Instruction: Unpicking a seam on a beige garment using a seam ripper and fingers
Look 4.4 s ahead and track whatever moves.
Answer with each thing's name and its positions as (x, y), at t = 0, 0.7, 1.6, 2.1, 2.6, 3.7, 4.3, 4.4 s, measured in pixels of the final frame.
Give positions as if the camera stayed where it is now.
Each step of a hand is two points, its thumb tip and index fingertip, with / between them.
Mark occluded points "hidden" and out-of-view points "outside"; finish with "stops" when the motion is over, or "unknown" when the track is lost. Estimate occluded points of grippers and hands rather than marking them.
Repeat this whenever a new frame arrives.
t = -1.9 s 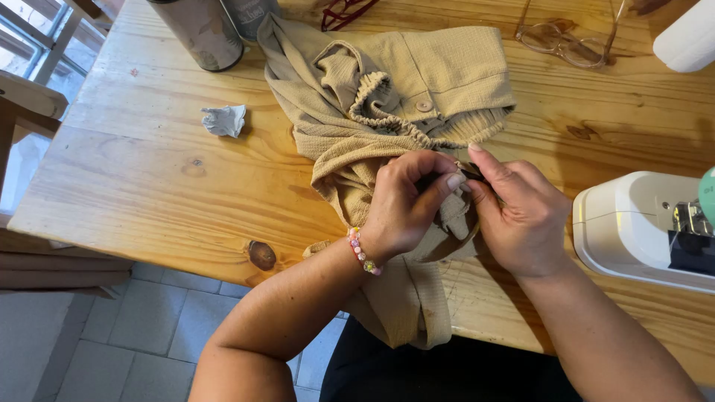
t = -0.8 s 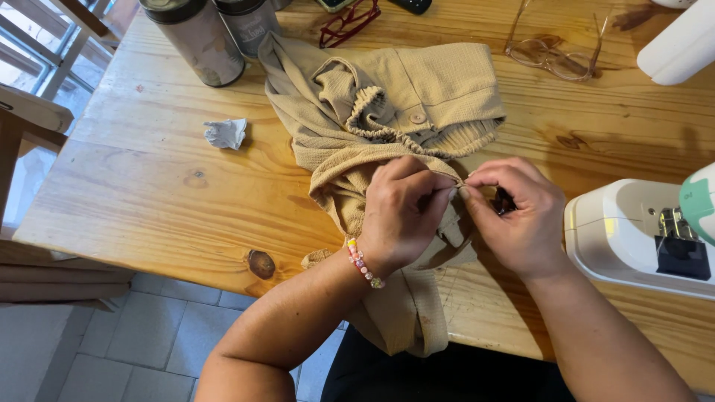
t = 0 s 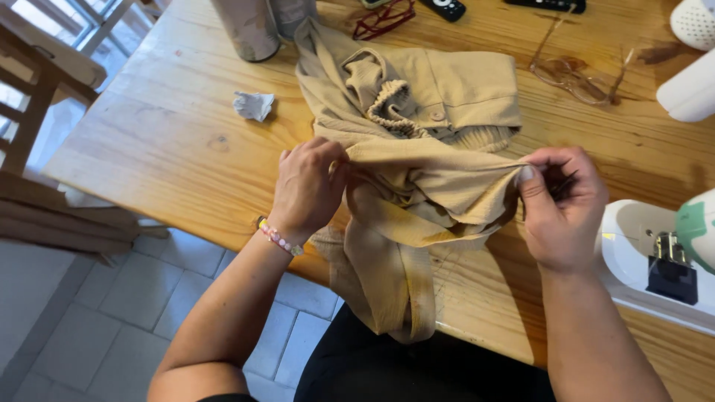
beige garment: (397, 176) (399, 178) (403, 144) (407, 141) (402, 143) stops
small dark seam ripper (thread snips): (559, 185) (532, 179) (515, 186) (527, 183) (518, 179) (509, 173) stops
left hand: (342, 166)/(343, 169) (484, 128)/(460, 134) (473, 168)/(476, 163) (485, 163)/(487, 161) (491, 173)/(490, 172) (482, 162)/(480, 162) stops
right hand: (527, 165)/(531, 164) (509, 165)/(512, 161) (493, 168)/(490, 162) (501, 168)/(498, 166) (490, 166)/(510, 151) (492, 167)/(500, 138) stops

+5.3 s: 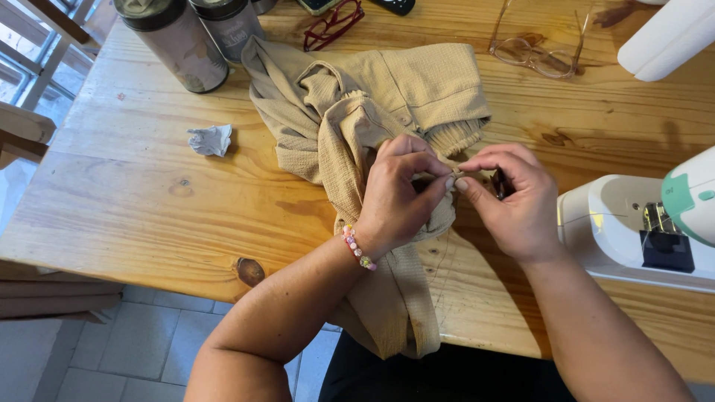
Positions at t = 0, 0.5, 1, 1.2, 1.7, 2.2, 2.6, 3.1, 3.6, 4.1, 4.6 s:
small dark seam ripper (thread snips): (500, 184) (495, 189) (504, 181) (506, 189) (506, 199) (509, 188) (508, 183) (497, 192) (448, 243) (481, 216) (496, 207)
left hand: (451, 181)/(446, 173) (445, 181)/(446, 174) (450, 181)/(452, 172) (444, 165)/(467, 132) (455, 189)/(460, 167) (451, 180)/(453, 167) (447, 183)/(452, 156) (429, 163)/(425, 154) (439, 176)/(439, 163) (444, 168)/(446, 157) (441, 185)/(450, 149)
right hand: (456, 179)/(465, 164) (451, 182)/(464, 177) (469, 168)/(468, 168) (466, 173)/(469, 170) (491, 165)/(485, 178) (484, 163)/(488, 174) (459, 188)/(465, 181) (471, 182)/(476, 174) (417, 227)/(417, 223) (450, 188)/(450, 184) (459, 181)/(460, 178)

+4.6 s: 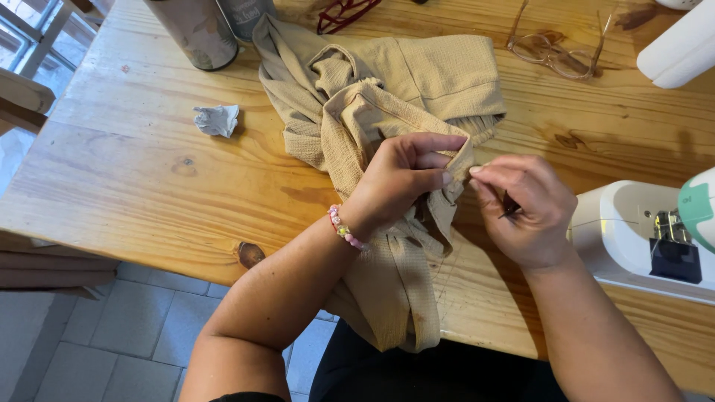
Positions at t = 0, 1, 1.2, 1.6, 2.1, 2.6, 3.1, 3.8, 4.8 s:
beige garment: (369, 155) (371, 155) (374, 159) (367, 142) (368, 135) (367, 138) (365, 148) (367, 153) (369, 156)
small dark seam ripper (thread snips): (509, 205) (531, 194) (506, 213) (490, 198) (497, 196) (498, 191) (540, 171) (503, 206) (518, 192)
left hand: (452, 179)/(464, 143) (442, 184)/(467, 146) (448, 181)/(469, 147) (444, 159)/(447, 132) (450, 163)/(450, 138) (453, 166)/(450, 141) (447, 165)/(447, 134) (455, 172)/(454, 144) (459, 180)/(456, 144)
right hand: (473, 177)/(474, 173) (484, 172)/(491, 161) (488, 193)/(472, 187) (483, 168)/(461, 163) (476, 177)/(467, 169) (468, 171)/(460, 167) (509, 141)/(499, 174) (471, 175)/(464, 169) (465, 176)/(473, 166)

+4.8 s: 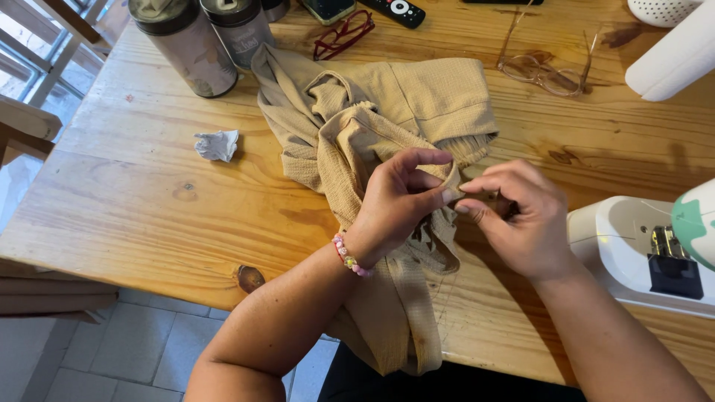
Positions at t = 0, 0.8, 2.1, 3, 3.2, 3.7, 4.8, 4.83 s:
beige garment: (364, 176) (367, 175) (372, 160) (368, 162) (366, 162) (374, 184) stops
small dark seam ripper (thread snips): (509, 209) (497, 196) (512, 190) (513, 198) (511, 195) (528, 181) (509, 188) (505, 190)
left hand: (453, 197)/(449, 162) (456, 204)/(451, 173) (436, 187)/(453, 182) (430, 193)/(447, 179) (435, 203)/(434, 187) (391, 166)/(398, 155) (401, 175)/(417, 167) (399, 174)/(414, 167)
right hand: (458, 194)/(465, 184) (474, 172)/(491, 179) (489, 166)/(490, 181) (508, 164)/(500, 178) (495, 165)/(491, 180) (522, 145)/(518, 156) (483, 176)/(474, 168) (481, 181)/(473, 172)

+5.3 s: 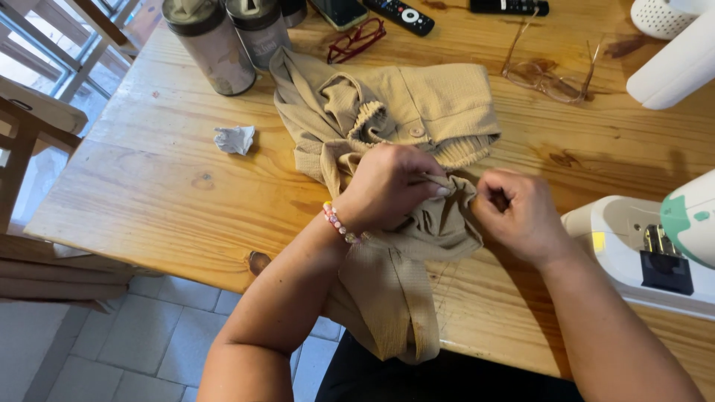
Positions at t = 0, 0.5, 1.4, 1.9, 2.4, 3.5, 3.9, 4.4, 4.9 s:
small dark seam ripper (thread snips): (499, 200) (511, 191) (508, 196) (512, 194) (509, 199) (513, 189) (515, 188) (519, 180) (526, 179)
left hand: (442, 192)/(442, 182) (416, 170)/(418, 167) (428, 183)/(435, 173) (445, 192)/(453, 184) (433, 187)/(447, 174) (436, 196)/(435, 180) (431, 192)/(434, 184) (431, 195)/(445, 171) (433, 176)/(440, 169)
right hand: (479, 197)/(484, 206) (478, 191)/(499, 210) (475, 188)/(497, 209) (476, 186)/(504, 210) (510, 174)/(493, 199) (501, 162)/(487, 191) (498, 162)/(485, 189) (503, 155)/(486, 183) (511, 152)/(496, 182)

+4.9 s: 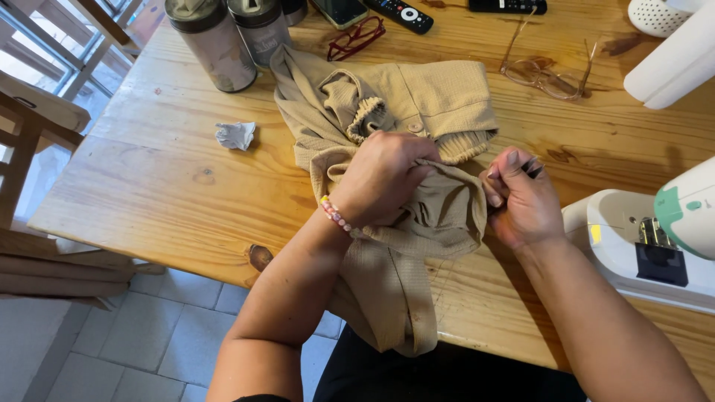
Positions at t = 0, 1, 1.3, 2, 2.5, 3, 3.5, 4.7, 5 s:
small dark seam ripper (thread snips): (523, 174) (524, 177) (474, 181) (545, 162) (526, 179) (497, 214) (499, 214) (518, 196) (503, 201)
left hand: (431, 172)/(437, 165) (380, 145)/(383, 139) (399, 150)/(397, 144) (346, 149)/(342, 153) (459, 171)/(464, 161) (456, 172)/(456, 180) (463, 178)/(461, 185) (458, 182)/(451, 179) (430, 173)/(414, 171)
right hand: (508, 147)/(493, 177) (504, 148)/(492, 172) (433, 184)/(453, 144) (503, 150)/(510, 155) (480, 170)/(484, 165) (456, 188)/(461, 181) (467, 183)/(466, 189) (497, 173)/(495, 185) (476, 182)/(476, 164)

